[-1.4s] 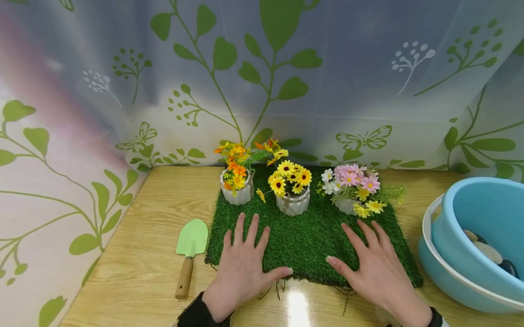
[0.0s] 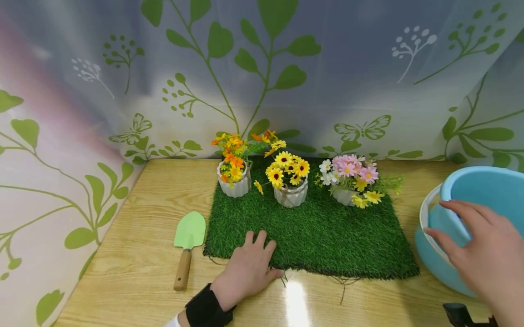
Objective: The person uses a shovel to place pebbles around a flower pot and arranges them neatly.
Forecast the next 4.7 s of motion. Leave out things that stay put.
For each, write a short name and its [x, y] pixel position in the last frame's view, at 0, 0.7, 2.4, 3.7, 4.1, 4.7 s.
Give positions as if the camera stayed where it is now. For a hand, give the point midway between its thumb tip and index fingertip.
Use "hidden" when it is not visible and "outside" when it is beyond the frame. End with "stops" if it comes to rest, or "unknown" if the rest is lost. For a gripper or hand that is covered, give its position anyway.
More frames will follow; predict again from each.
light blue plastic bucket: [475, 223] [471, 226] hidden hidden hidden [310, 285]
left hand: [279, 253] [279, 252] [279, 251] [276, 251] [271, 243] [267, 241]
right hand: [424, 208] [448, 220] unknown

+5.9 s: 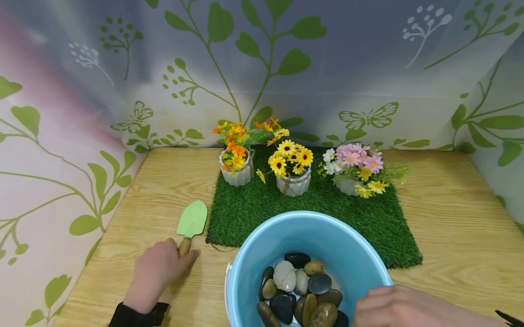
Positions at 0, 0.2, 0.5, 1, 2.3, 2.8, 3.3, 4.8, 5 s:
green shovel with wooden handle: [189, 234] [189, 234] [188, 235] [189, 236] [201, 227] [270, 235] [300, 246] [311, 255] [304, 254]
left hand: [191, 251] [188, 233] [192, 207] [198, 208] [200, 185] [244, 196] [262, 216] [276, 223] [277, 224]
right hand: outside outside outside outside [333, 309] [318, 267] [312, 258] [329, 256] [320, 240]

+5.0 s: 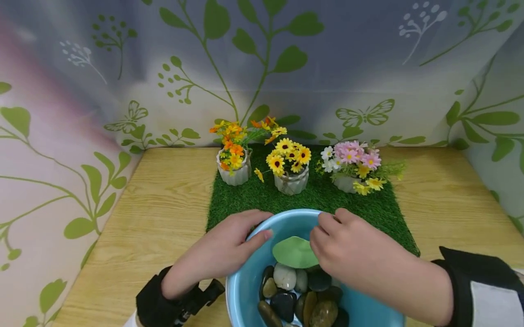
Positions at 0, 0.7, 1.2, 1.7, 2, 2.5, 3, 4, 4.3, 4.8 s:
green shovel with wooden handle: [305, 253] [298, 253] [297, 253] [293, 264] [293, 268] [297, 269] [292, 286] [310, 286] [316, 248] [310, 183]
small tan pebble: [269, 287] [269, 287] [269, 287] [269, 287] [269, 287] [269, 287] [268, 303] [272, 313] [269, 268] [273, 185]
right hand: [320, 238] [320, 256] [317, 248] [309, 256] [315, 265] [316, 270] [305, 286] [324, 275] [334, 242] [326, 187]

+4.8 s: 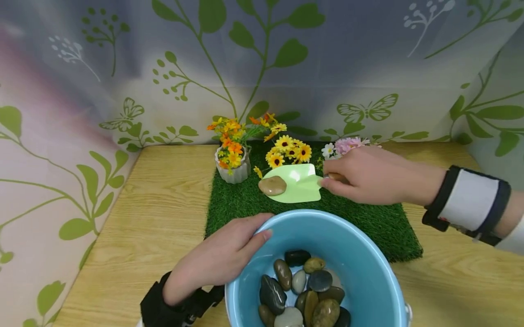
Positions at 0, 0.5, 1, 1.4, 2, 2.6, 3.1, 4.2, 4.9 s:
green shovel with wooden handle: [310, 182] [282, 192] [257, 192] [251, 191] [283, 181] [324, 217] [304, 251] [294, 275] [294, 276]
small tan pebble: [273, 185] [253, 192] [233, 188] stops
dark gray oblong pebble: [273, 293] [273, 293] [273, 293] [273, 293] [273, 293] [273, 293] [273, 293] [275, 300] [275, 304]
right hand: [327, 186] [293, 197] [267, 200] [260, 199] [296, 189] [343, 217] [325, 247] [303, 266] [305, 269]

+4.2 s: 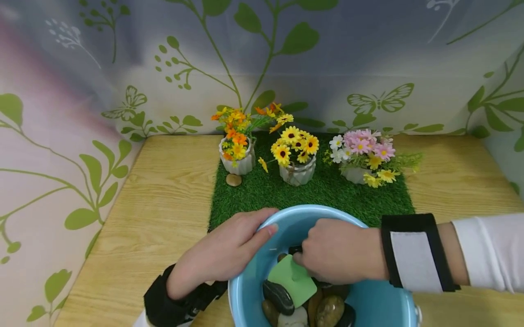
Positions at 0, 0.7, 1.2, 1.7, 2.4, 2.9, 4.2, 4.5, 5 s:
green shovel with wooden handle: [298, 272] [299, 273] [298, 272] [306, 286] [314, 253] [309, 184] [284, 186] [302, 180] [321, 237]
dark gray oblong pebble: [278, 296] [278, 302] [276, 303] [272, 315] [261, 275] [270, 183] [249, 179] stops
right hand: [308, 262] [310, 266] [306, 265] [316, 275] [334, 247] [323, 188] [293, 192] [317, 186] [342, 231]

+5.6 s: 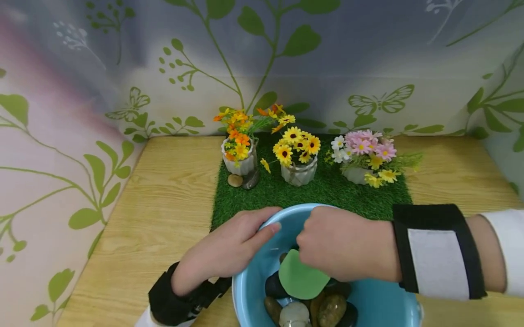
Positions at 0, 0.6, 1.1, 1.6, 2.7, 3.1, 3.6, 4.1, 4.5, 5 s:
green shovel with wooden handle: [305, 268] [307, 293] [306, 292] [310, 274] [308, 190] [290, 191] [287, 188] [293, 186] [313, 198] [325, 237]
large off-white pebble: [294, 314] [294, 314] [285, 317] [271, 302] [279, 189] [267, 183] [270, 175] stops
right hand: [319, 255] [320, 282] [319, 280] [329, 266] [318, 196] [301, 197] [295, 195] [303, 195] [327, 204] [341, 225]

